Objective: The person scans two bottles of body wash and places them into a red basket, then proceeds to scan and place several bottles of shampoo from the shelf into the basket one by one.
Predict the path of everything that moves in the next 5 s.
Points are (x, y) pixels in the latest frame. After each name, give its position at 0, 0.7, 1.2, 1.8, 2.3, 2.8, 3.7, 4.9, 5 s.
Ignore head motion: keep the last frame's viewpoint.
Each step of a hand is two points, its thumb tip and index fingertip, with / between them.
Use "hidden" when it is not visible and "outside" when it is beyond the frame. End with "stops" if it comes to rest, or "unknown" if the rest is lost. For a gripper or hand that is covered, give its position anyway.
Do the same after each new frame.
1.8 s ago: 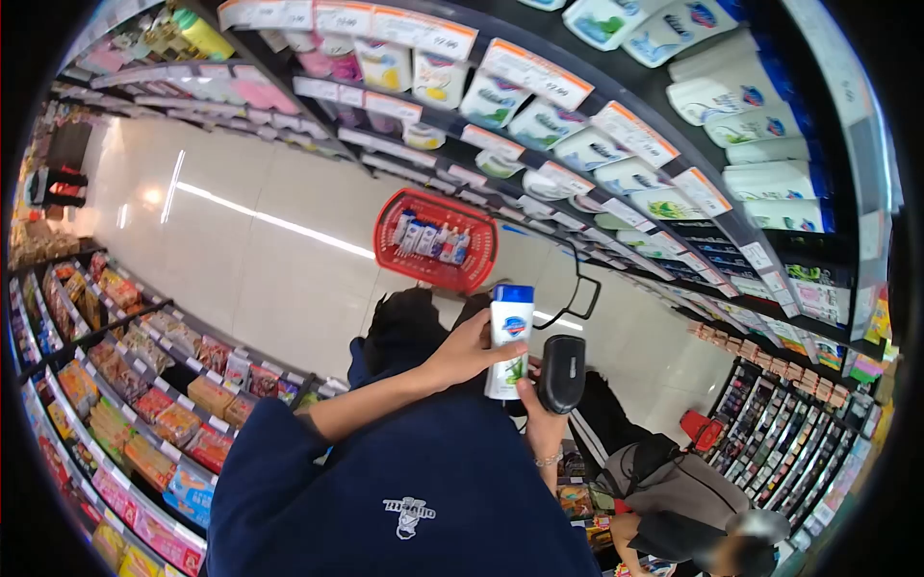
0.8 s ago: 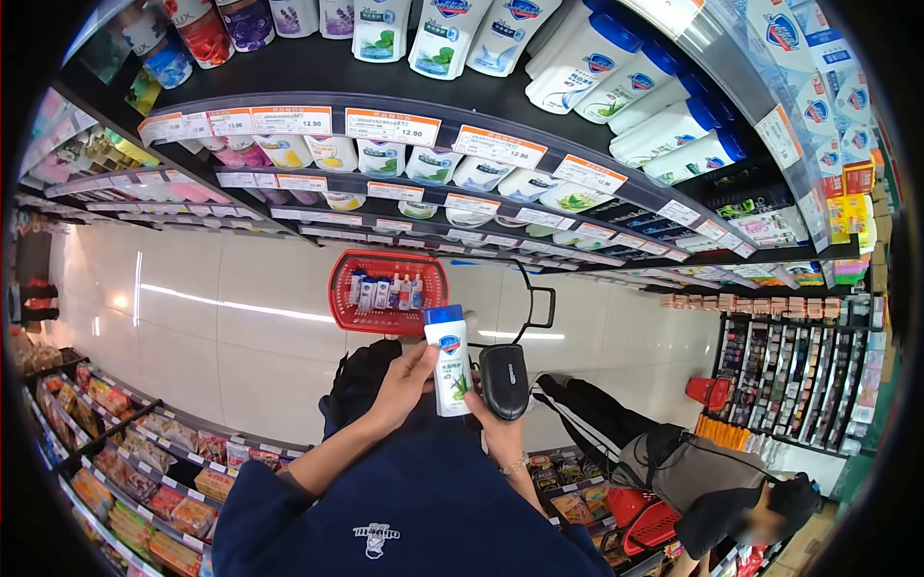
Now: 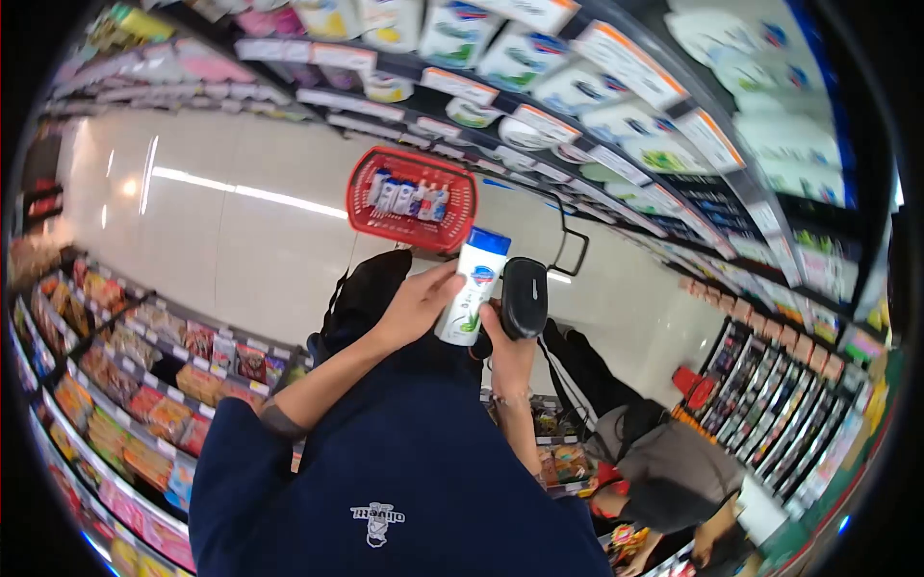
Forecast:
black and orange barcode scanner: (523, 297) (449, 219) (444, 193) (418, 190) (424, 199) (443, 256) (541, 316) (417, 464) (400, 437)
white blue-capped bottle with aloe label: (471, 287) (436, 232) (434, 205) (408, 201) (400, 197) stops
white blue-capped bottle with blue swirl label: hidden hidden hidden hidden hidden hidden (739, 16) (299, 386) (271, 372)
left hand: (459, 282)/(465, 266) (409, 271)/(410, 268) (406, 262)/(403, 253) (412, 258)/(407, 251) (420, 266)/(415, 261) (420, 285)/(413, 260) (792, 79)/(776, 13) (222, 401)/(304, 327) (186, 367)/(258, 318)
right hand: (480, 313)/(492, 300) (431, 233)/(444, 229) (427, 206)/(446, 204) (402, 199)/(420, 199) (417, 210)/(427, 208) (441, 273)/(449, 267) (524, 324)/(527, 324) (432, 503)/(419, 470) (394, 478)/(393, 450)

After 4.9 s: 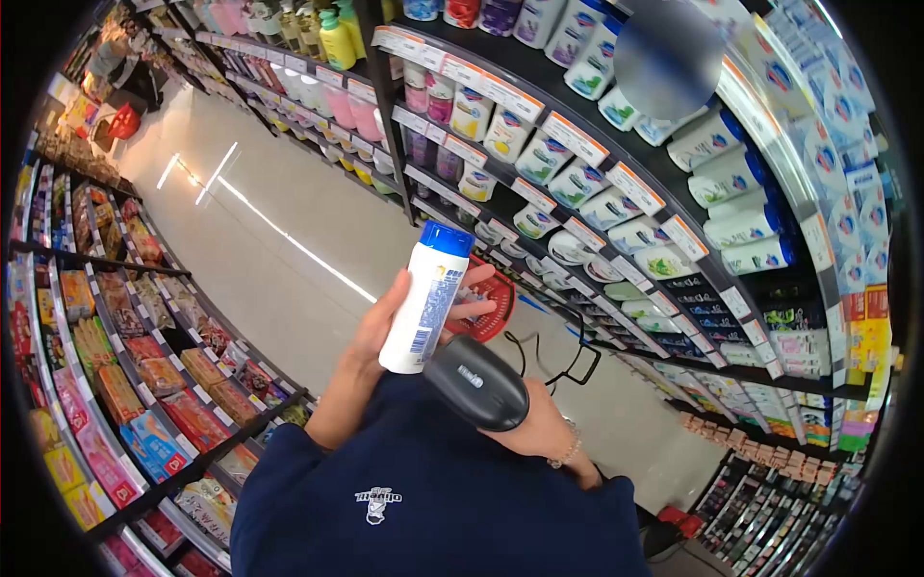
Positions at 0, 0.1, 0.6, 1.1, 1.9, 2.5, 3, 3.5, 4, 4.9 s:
black and orange barcode scanner: (476, 382) (473, 356) (427, 287) (341, 339) (458, 435) (543, 397) (488, 394) (486, 386) (482, 379) (541, 435)
white blue-capped bottle with blue swirl label: (424, 299) (405, 288) (363, 247) (341, 246) (437, 322) (490, 327) (454, 305) (456, 294) stops
left hand: (401, 263)/(463, 251) (372, 245)/(437, 240) (330, 212)/(368, 207) (294, 212)/(365, 196) (383, 294)/(494, 296) (526, 330)/(510, 320) (467, 314)/(453, 308) (461, 303)/(459, 288) (468, 315)/(473, 308) (603, 354)/(613, 341)
right hand: (475, 424)/(476, 388) (454, 392)/(462, 370) (378, 311)/(402, 285) (352, 321)/(347, 305) (446, 411)/(461, 395) (533, 410)/(545, 408) (481, 401)/(492, 401) (482, 388)/(491, 385) (482, 386)/(490, 380) (525, 437)/(526, 438)

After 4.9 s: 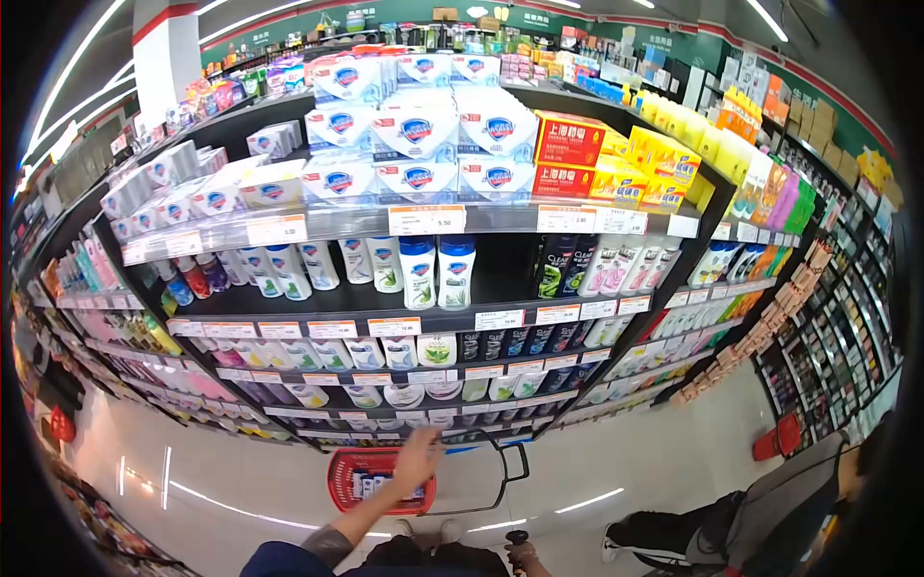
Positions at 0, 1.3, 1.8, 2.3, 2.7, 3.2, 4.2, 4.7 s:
black and orange barcode scanner: (517, 538) (510, 541) (494, 531) (466, 525) (411, 499) (371, 471) (307, 516) (303, 525)
white blue-capped bottle with aloe label: (417, 273) (419, 272) (322, 320) (294, 499) (298, 488) (250, 437) (257, 453) (261, 464)
left hand: (437, 450)/(436, 435) (423, 297)/(402, 274) (340, 345)/(319, 323) (295, 498)/(303, 500) (301, 488)/(307, 488) (232, 440)/(268, 418) (230, 452)/(291, 434) (239, 462)/(291, 448)
right hand: (502, 549)/(507, 549) (493, 553)/(498, 546) (481, 541)/(489, 538) (458, 537)/(475, 535) (405, 513)/(426, 509) (363, 487)/(373, 481) (313, 537)/(323, 516) (309, 550)/(315, 522)

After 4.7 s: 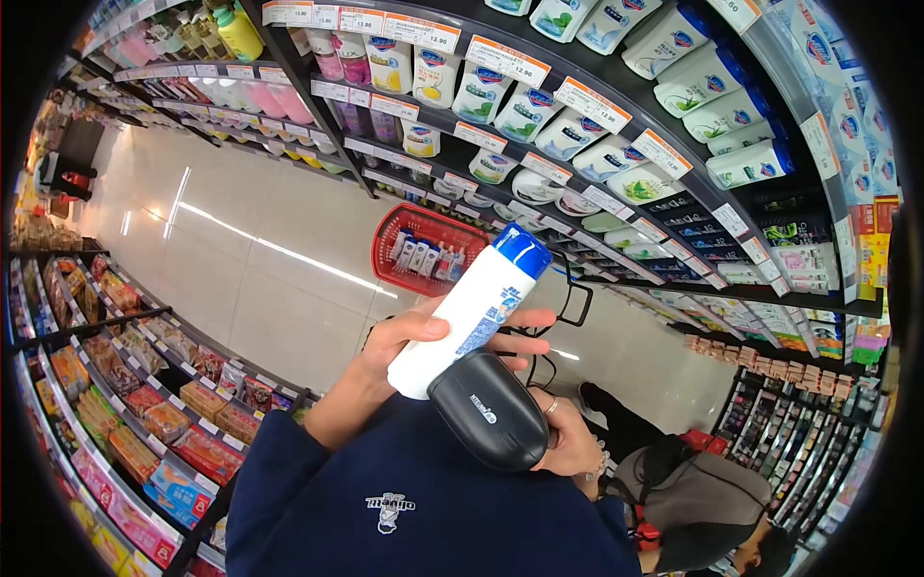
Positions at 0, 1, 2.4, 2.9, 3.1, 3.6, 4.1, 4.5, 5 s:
black and orange barcode scanner: (488, 411) (588, 334) (573, 355) (581, 354) (627, 284) (633, 281) (579, 271) (500, 358) (538, 330)
white blue-capped bottle with aloe label: (468, 313) (459, 320) (458, 339) (499, 352) (527, 349) (539, 321) (507, 354) (446, 285) (465, 299)
left hand: (447, 323)/(524, 287) (422, 272)/(531, 304) (465, 376)/(488, 329) (504, 389)/(506, 329) (479, 433)/(516, 360) (488, 372)/(503, 304) (505, 335)/(518, 311) (433, 241)/(472, 254) (439, 271)/(489, 244)
right hand: (515, 470)/(498, 401) (623, 378)/(562, 333) (531, 421)/(541, 327) (507, 372)/(543, 316) (575, 316)/(592, 282) (597, 311)/(605, 258) (526, 299)/(547, 268) (462, 372)/(503, 331) (494, 363)/(507, 324)

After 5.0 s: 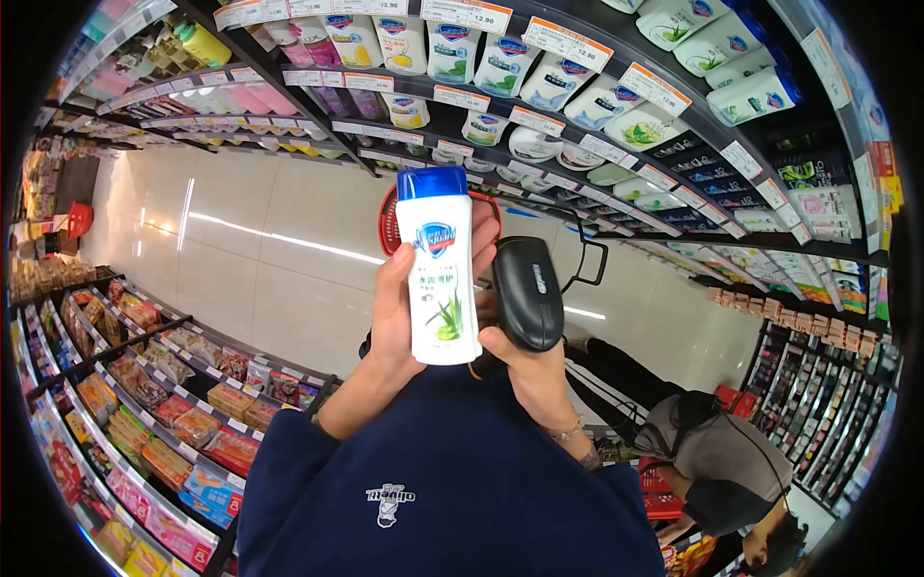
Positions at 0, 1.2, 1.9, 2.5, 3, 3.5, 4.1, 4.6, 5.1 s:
black and orange barcode scanner: (527, 294) (486, 300) (487, 294) (498, 303) (536, 290) (601, 286) (601, 289) (672, 340) (584, 323)
white blue-capped bottle with aloe label: (439, 267) (452, 236) (448, 228) (449, 235) stops
white blue-capped bottle with green 24-hour label: (755, 96) (755, 96) (755, 96) (755, 96) (755, 96) (756, 92) (717, 254) (599, 261) (473, 254)
left hand: (401, 239)/(461, 203) (462, 249)/(449, 242) (454, 244)/(451, 240) (434, 291)/(432, 286) (649, 178)/(649, 154) (777, 129)/(768, 87) (728, 264)/(756, 239) (616, 250)/(626, 241) (437, 216)/(510, 225)
right hand: (479, 335)/(492, 290) (492, 312)/(491, 295) (487, 301)/(490, 289) (510, 320)/(522, 305) (531, 305)/(537, 298) (591, 301)/(594, 292) (593, 304)/(596, 305) (651, 372)/(653, 349) (528, 353)/(538, 317)

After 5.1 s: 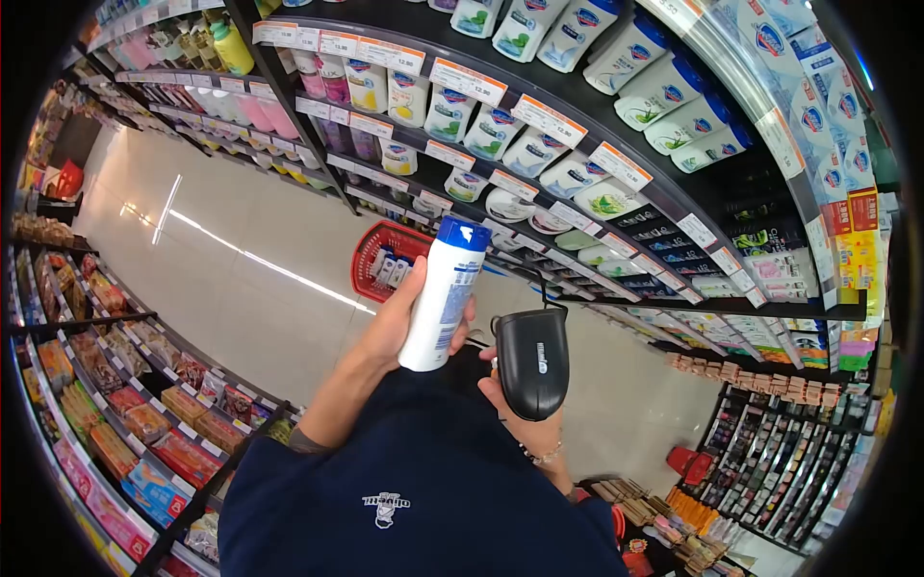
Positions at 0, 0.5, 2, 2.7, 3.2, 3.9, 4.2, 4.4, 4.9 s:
black and orange barcode scanner: (531, 362) (497, 358) (555, 375) (567, 390) (538, 385) (548, 388) (553, 383) (555, 380) (558, 367)
white blue-capped bottle with green 24-hour label: (442, 294) (419, 297) (491, 304) (505, 317) (471, 316) (479, 318) (485, 314) (487, 312) (485, 302)
left hand: (417, 257)/(476, 273) (405, 274)/(420, 247) outside (350, 422)/(362, 408) outside outside outside outside (351, 322)/(353, 297)
right hand: (480, 384)/(491, 353) (429, 379)/(461, 344) (500, 393)/(523, 358) (514, 407)/(532, 374) (484, 407)/(507, 369) (493, 408)/(517, 375) (498, 404)/(526, 376) (503, 401)/(526, 362) (500, 390)/(526, 364)

